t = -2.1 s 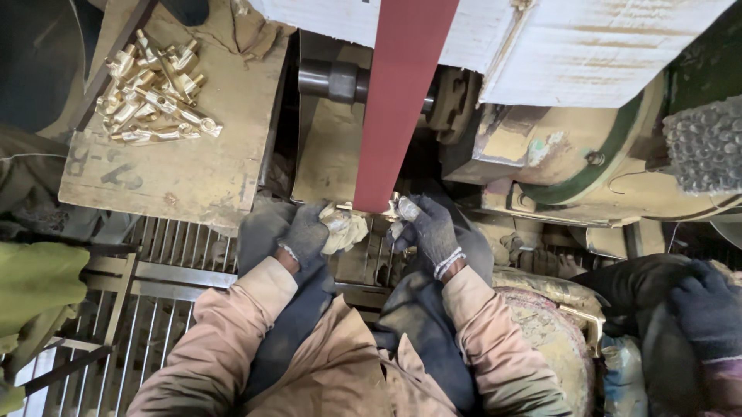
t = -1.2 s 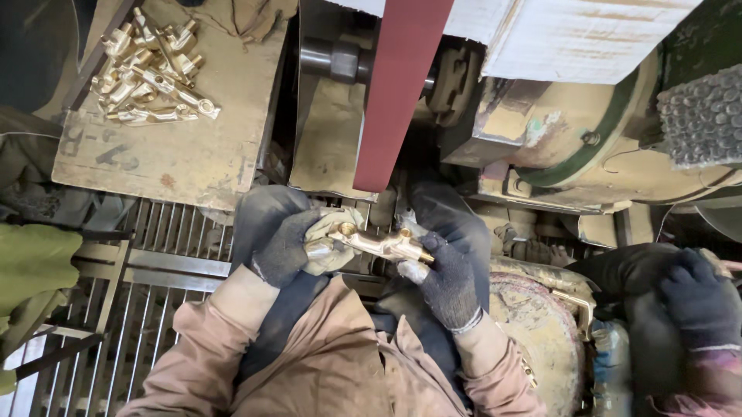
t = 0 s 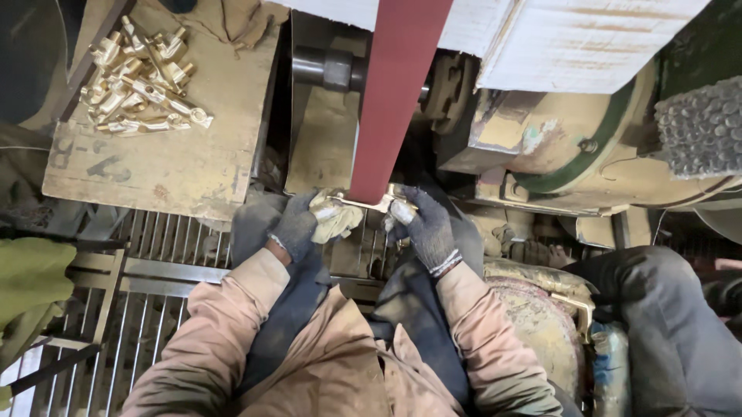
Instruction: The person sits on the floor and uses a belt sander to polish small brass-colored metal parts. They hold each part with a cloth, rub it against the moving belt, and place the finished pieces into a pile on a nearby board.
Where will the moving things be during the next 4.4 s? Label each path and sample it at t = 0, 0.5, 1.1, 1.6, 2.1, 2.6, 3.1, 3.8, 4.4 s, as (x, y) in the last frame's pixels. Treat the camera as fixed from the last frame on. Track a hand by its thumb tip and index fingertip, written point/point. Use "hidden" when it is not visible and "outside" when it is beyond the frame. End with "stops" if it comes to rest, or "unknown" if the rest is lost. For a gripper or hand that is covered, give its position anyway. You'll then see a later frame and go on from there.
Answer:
crumpled beige cloth: (336, 220) (338, 225) (353, 224) (334, 226) (333, 219) (324, 235) (331, 241) (320, 242) (238, 231)
brass faucet part: (369, 203) (371, 207) (386, 212) (376, 212) (369, 205) (364, 241) (407, 271) (536, 342) (528, 365)
left hand: (337, 206)/(348, 195) (343, 210)/(351, 203) (365, 206)/(372, 202) (339, 218)/(350, 204) (339, 208)/(345, 195) (331, 236)/(342, 209) (331, 239)/(341, 221) (320, 239)/(331, 223) (257, 228)/(243, 207)
right hand: (397, 204)/(391, 193) (403, 207)/(396, 203) (415, 222)/(414, 208) (402, 226)/(411, 204) (395, 208)/(393, 192) (392, 269)/(383, 239) (409, 318)/(416, 272) (543, 374)/(553, 347) (539, 337)/(542, 321)

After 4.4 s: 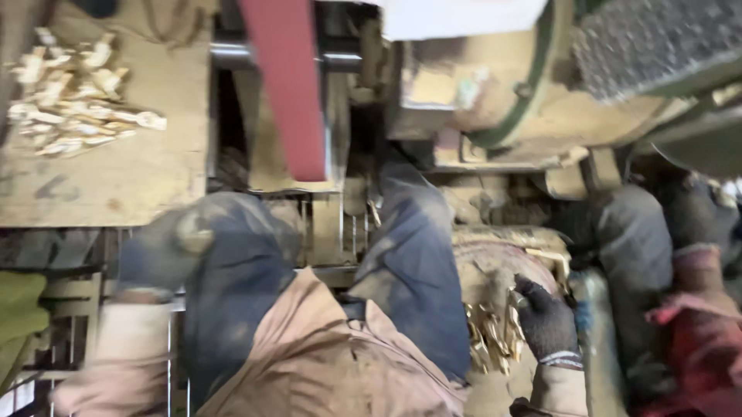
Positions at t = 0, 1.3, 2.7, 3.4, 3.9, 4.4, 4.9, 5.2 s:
crumpled beige cloth: (192, 232) hidden (271, 258) (297, 233) (304, 209) (308, 215) (311, 227) (313, 231)
brass faucet part: (512, 322) (512, 304) stops
brass faucet part: (122, 115) (133, 122) (342, 258) (350, 218) (341, 190) (340, 188) (338, 186) (336, 193)
left hand: (211, 226)/(194, 206) (85, 82)/(80, 81) (290, 264)/(277, 232) (316, 246)/(315, 210) (327, 203)/(323, 191) (325, 207)/(326, 194) (331, 213)/(333, 202) (331, 215)/(334, 205)
right hand: (516, 293)/(518, 277) (389, 220)/(396, 210) (360, 261)/(349, 270) (366, 234)/(373, 208) (356, 199)/(363, 181) (344, 183)/(353, 160) (334, 156)/(334, 139) (336, 146)/(333, 142)

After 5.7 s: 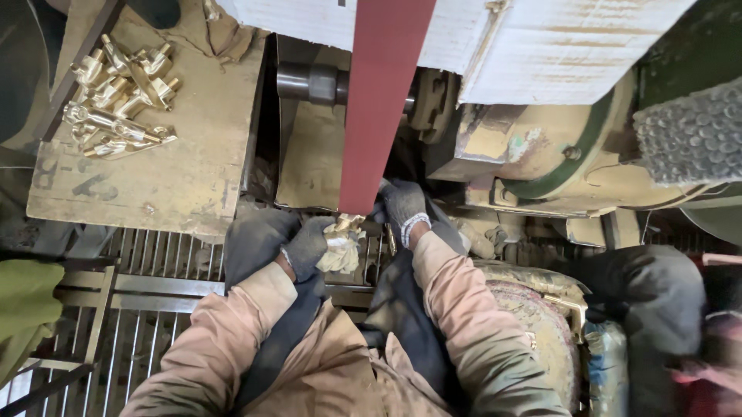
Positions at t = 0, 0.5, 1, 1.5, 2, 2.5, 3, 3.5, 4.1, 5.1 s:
crumpled beige cloth: (340, 251) (319, 264) (315, 281) (299, 223) (308, 224) (314, 223) (312, 226) (309, 226) (305, 236) (313, 228)
brass faucet part: (354, 219) (359, 247) (361, 282) (335, 213) stops
left hand: (355, 233)/(362, 228) (336, 267)/(342, 240) (330, 295)/(336, 251) (314, 216)/(317, 179) (324, 197)/(325, 183) (324, 199)/(330, 193) (321, 197)/(325, 195) (315, 199)/(326, 203) (309, 198)/(329, 211) (317, 204)/(322, 203)
right hand: (373, 172)/(368, 183) (390, 249)/(392, 223) (397, 308)/(396, 266) (372, 233)/(382, 225) (374, 209)/(365, 205) (374, 199)/(366, 208) (373, 204)/(367, 209) (377, 219)/(368, 210) (374, 220)/(366, 216) (377, 201)/(365, 204)

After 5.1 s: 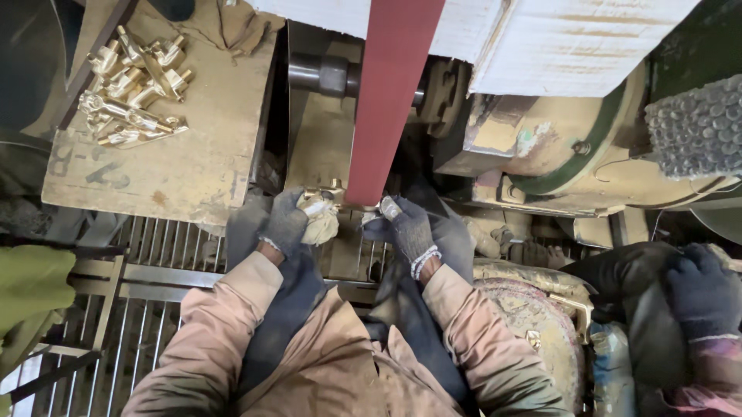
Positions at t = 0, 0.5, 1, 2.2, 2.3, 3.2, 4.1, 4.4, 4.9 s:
crumpled beige cloth: (320, 220) (321, 239) (348, 317) (316, 239) (317, 230) (330, 226) stops
brass faucet part: (343, 203) (350, 215) (392, 290) (365, 223) (364, 212) (366, 205) stops
left hand: (325, 197)/(330, 196) (325, 214)/(335, 208) (360, 336)/(374, 298) (331, 245)/(329, 220) (330, 232)/(331, 203) (343, 203)/(345, 199) (342, 205)/(348, 197) (342, 202)/(348, 196) (342, 208)/(347, 208)
right hand: (384, 196)/(372, 198) (391, 203)/(382, 206) (407, 267)/(384, 260) (389, 237)/(393, 211) (383, 225)/(387, 198) (388, 204)/(385, 199) (391, 205)/(387, 194) (393, 198)/(387, 195) (397, 194)/(388, 199)

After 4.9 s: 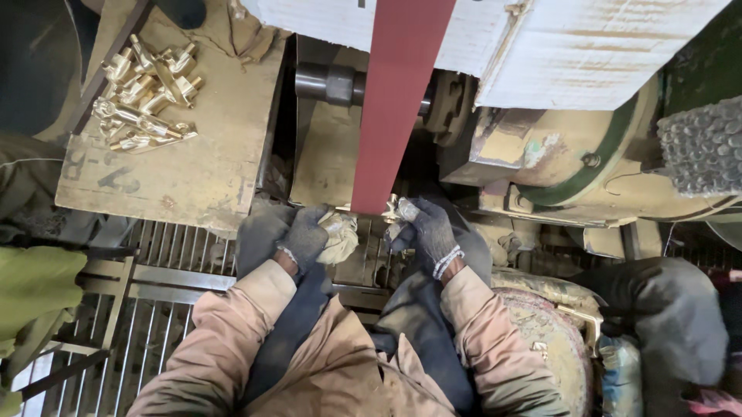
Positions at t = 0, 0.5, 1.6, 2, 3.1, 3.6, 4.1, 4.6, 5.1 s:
crumpled beige cloth: (337, 239) (336, 250) (348, 237) (332, 240) (328, 261) (274, 258) (221, 249) (247, 252) (224, 239)
brass faucet part: (376, 213) (376, 225) (386, 222) (375, 222) (362, 265) (421, 280) (557, 351) (556, 384) (556, 379)
left hand: (348, 215)/(352, 215) (346, 231)/(352, 224) (362, 215)/(368, 206) (336, 232)/(349, 218) (339, 257)/(354, 236) (259, 236)/(278, 226) (240, 258)/(224, 236) (265, 266)/(243, 223) (246, 247)/(228, 217)
right hand: (403, 201)/(395, 207) (408, 223)/(401, 219) (413, 228)/(409, 215) (401, 231)/(402, 209) (385, 304)/(374, 275) (418, 332)/(430, 293) (553, 379)/(560, 357) (548, 403)/(561, 390) (511, 306)/(514, 285)

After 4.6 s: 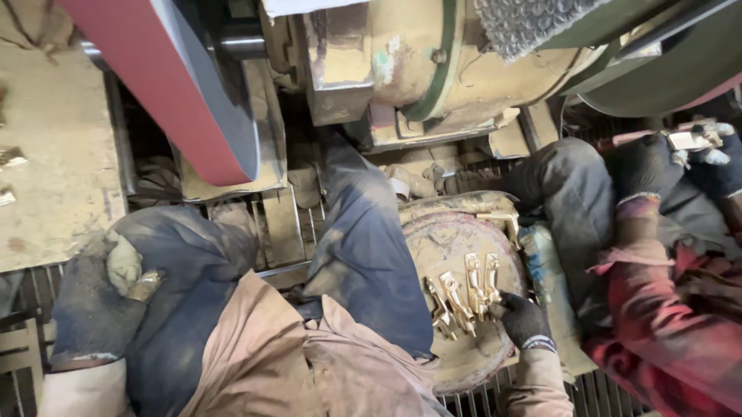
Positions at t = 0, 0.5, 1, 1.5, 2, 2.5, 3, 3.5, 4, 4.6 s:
crumpled beige cloth: (125, 266) (94, 261) outside outside outside (163, 264) (231, 261) (227, 213) (231, 207) (242, 215)
brass faucet part: (493, 284) (488, 279) (482, 272) stops
brass faucet part: outside outside outside outside (50, 241) (220, 263) (296, 246) (269, 190) (269, 184) (262, 180)
left hand: (157, 274)/(106, 236) (128, 262)/(89, 236) outside outside (16, 250)/outside (183, 277)/(144, 246) (215, 254)/(233, 234) (249, 214)/(242, 187) (254, 194)/(246, 172) (261, 205)/(261, 186)
right hand: (489, 303)/(498, 287) (421, 228)/(420, 208) (332, 213)/(333, 200) (337, 210)/(337, 196) (331, 211)/(332, 196) (244, 303)/(237, 231) (321, 255)/(309, 213) (289, 200)/(289, 170) (286, 190)/(293, 170) (266, 168)/(264, 130)

